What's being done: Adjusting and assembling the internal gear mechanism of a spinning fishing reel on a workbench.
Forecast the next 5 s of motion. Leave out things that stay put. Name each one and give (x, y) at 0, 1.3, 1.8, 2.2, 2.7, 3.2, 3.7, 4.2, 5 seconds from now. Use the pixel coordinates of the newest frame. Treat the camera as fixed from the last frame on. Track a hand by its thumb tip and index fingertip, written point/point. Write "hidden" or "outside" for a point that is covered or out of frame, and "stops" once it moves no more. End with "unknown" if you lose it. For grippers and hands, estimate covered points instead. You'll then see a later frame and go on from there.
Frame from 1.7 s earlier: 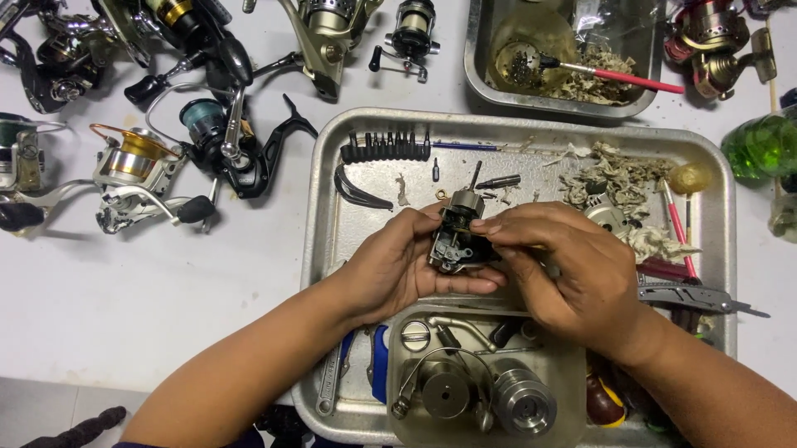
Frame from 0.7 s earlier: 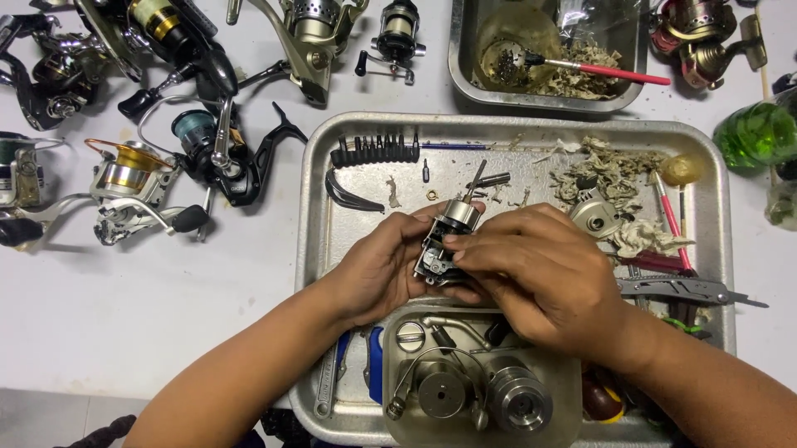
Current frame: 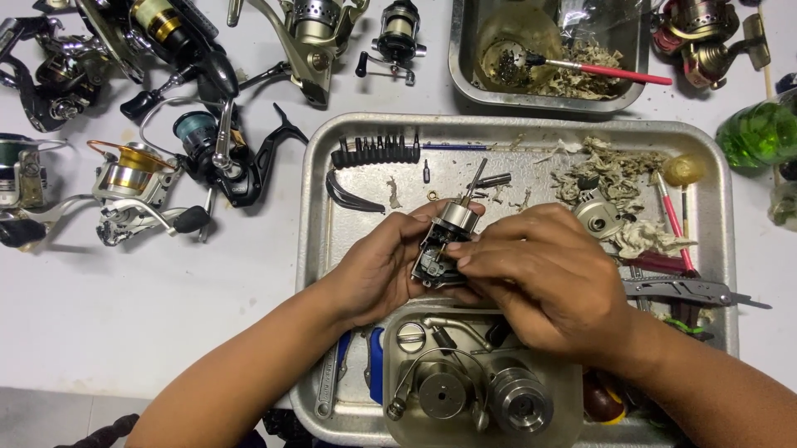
open spinning reel body with shaft: (445, 249) (442, 251) (438, 247) (433, 235) (423, 223) (437, 229) (409, 203) (376, 177) (370, 179)
thin wooden stick: (451, 259) (458, 270) (464, 271) (484, 238) (484, 240) (467, 238) outside (722, 289) (596, 354)
left hand: (430, 219)/(478, 209) (430, 221)/(477, 207) (427, 213)/(471, 202) (419, 204)/(455, 188) (405, 191)/(418, 195) (450, 245)/(455, 180) (427, 218)/(420, 153) (387, 203)/(379, 125) (360, 191)/(373, 128)
right hand: (469, 271)/(467, 268) (476, 274)/(478, 269) (484, 271)/(480, 267) (519, 261)/(515, 250) (511, 249)/(516, 235) (489, 251)/(487, 244) outside (606, 324)/(593, 287) (705, 158)/(694, 192)

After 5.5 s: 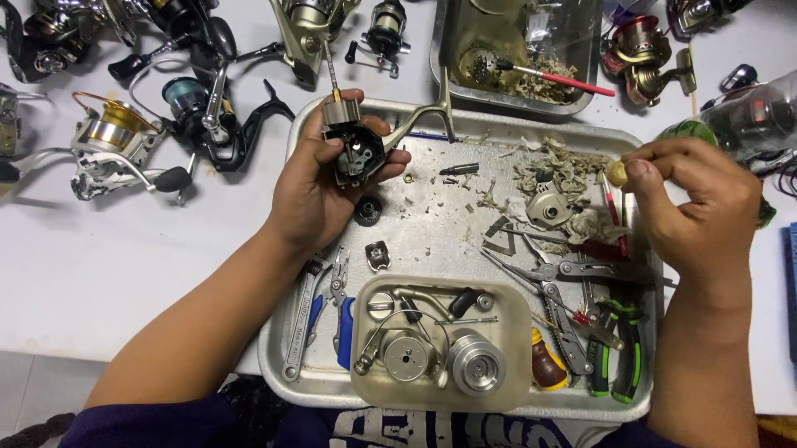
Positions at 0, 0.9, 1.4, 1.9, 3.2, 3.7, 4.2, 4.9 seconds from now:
open spinning reel body with shaft: (354, 149) (347, 146) (348, 146) (350, 145) (335, 136) (302, 124) (293, 125) (356, 159)
round gray drive gear: (367, 210) (367, 210) (367, 210) (367, 210) (367, 210) (367, 210) (361, 213) (484, 168)
left hand: (341, 144)/(355, 100) (332, 138)/(345, 98) (328, 136)/(348, 99) (330, 135)/(351, 99) (311, 128)/(330, 90) (271, 120)/(282, 78) (261, 115)/(268, 73) (348, 154)/(352, 103)
right hand: (637, 156)/(628, 178) (632, 166)/(625, 183) (627, 167)/(625, 189) (629, 168)/(624, 188) (614, 216)/(602, 175) (440, 208)/(441, 199) (363, 217)/(370, 212) (494, 174)/(484, 150)

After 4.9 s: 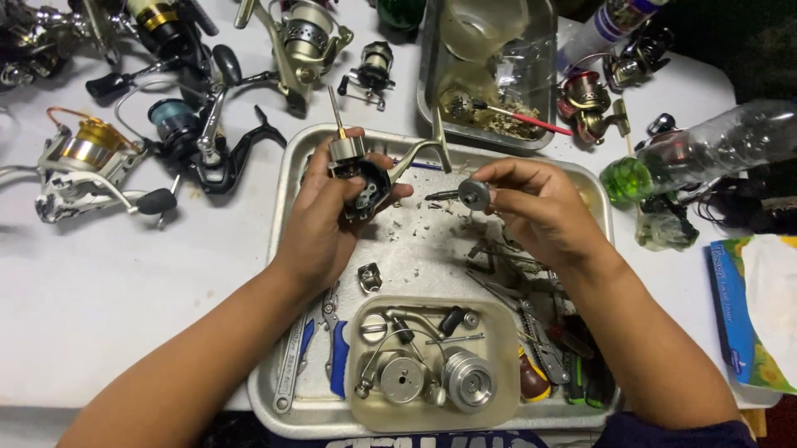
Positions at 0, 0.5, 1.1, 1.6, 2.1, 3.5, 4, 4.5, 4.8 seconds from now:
open spinning reel body with shaft: (361, 184) (362, 178) (371, 188) (370, 188) (370, 188) (368, 186) (365, 184) (369, 186) (381, 196)
round gray drive gear: (473, 194) (468, 198) (427, 218) (422, 216) (424, 215) (423, 214) (427, 210) (447, 202) (460, 198)
left hand: (357, 179)/(357, 132) (381, 193)/(332, 139) (412, 225)/(371, 141) (409, 224)/(369, 142) (412, 222)/(367, 139) (410, 221)/(364, 140) (412, 217)/(364, 139) (373, 176)/(368, 142) (369, 171)/(380, 170)
right hand: (487, 200)/(476, 179) (482, 206)/(476, 183) (437, 228)/(432, 207) (431, 228)/(429, 209) (433, 226)/(432, 207) (431, 227)/(431, 208) (437, 221)/(437, 201) (457, 213)/(459, 192) (468, 213)/(474, 191)

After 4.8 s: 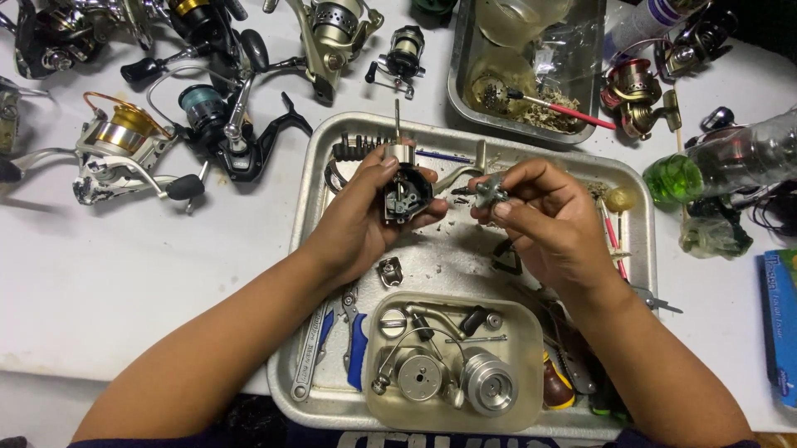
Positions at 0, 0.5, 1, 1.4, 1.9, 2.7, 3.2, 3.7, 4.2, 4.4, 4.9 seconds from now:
open spinning reel body with shaft: (406, 190) (416, 204) (422, 206) (410, 193) (426, 211) (426, 209) (427, 209) (428, 211) (426, 211) (431, 213) (434, 214)
round gray drive gear: (489, 195) (504, 187) (459, 202) (455, 199) (449, 202) (433, 209) (432, 208) (431, 209) (430, 211) (435, 214) (439, 215)
left hand: (394, 164)/(405, 163) (403, 166)/(444, 195) (429, 198)/(407, 164) (425, 202)/(407, 151) (413, 182)/(436, 174) (414, 184)/(436, 167) (414, 185)/(420, 163) (417, 188)/(438, 167) (413, 187)/(434, 160) (418, 191)/(436, 162) (424, 205)/(439, 164)
right hand: (498, 212)/(505, 188) (516, 214)/(513, 168) (444, 230)/(458, 192) (436, 222)/(459, 192) (452, 214)/(456, 198) (443, 218)/(439, 208) (445, 220)/(441, 209) (444, 224)/(437, 208) (438, 220)/(441, 199) (442, 228)/(443, 202) (436, 228)/(449, 205)

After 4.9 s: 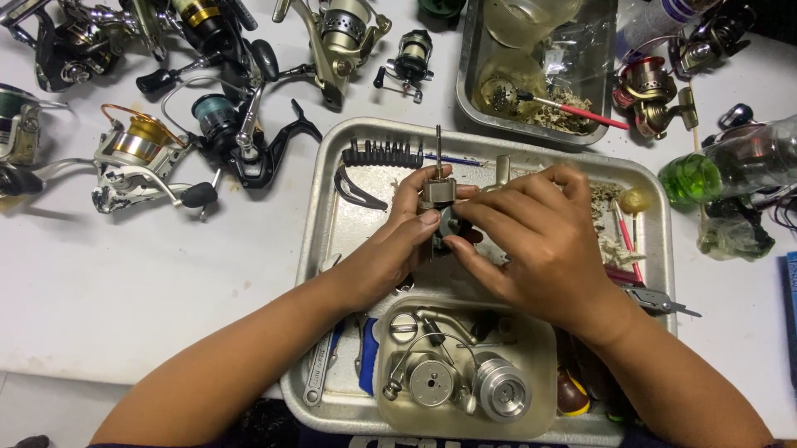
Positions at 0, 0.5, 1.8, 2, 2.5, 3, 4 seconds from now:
open spinning reel body with shaft: (445, 220) (443, 221) (447, 212) (436, 198) (414, 169) (418, 171) (417, 182)
round gray drive gear: (450, 221) (448, 222) (449, 214) (437, 198) (415, 168) (418, 168) hidden
silver reel side cover: hidden hidden hidden (627, 253) (579, 240) (634, 256) (438, 199)
left hand: (434, 212)/(449, 170) (435, 211)/(449, 170) (464, 230)/(459, 175) (452, 212)/(440, 158) (408, 172)/(404, 146) (397, 170)/(403, 153) (402, 193)/(404, 161)
right hand: (446, 234)/(460, 211) (445, 227)/(457, 206) (553, 163)/(541, 119) (634, 136)/(633, 122) (578, 252)/(567, 214) (599, 254)/(589, 218) (451, 221)/(440, 175)

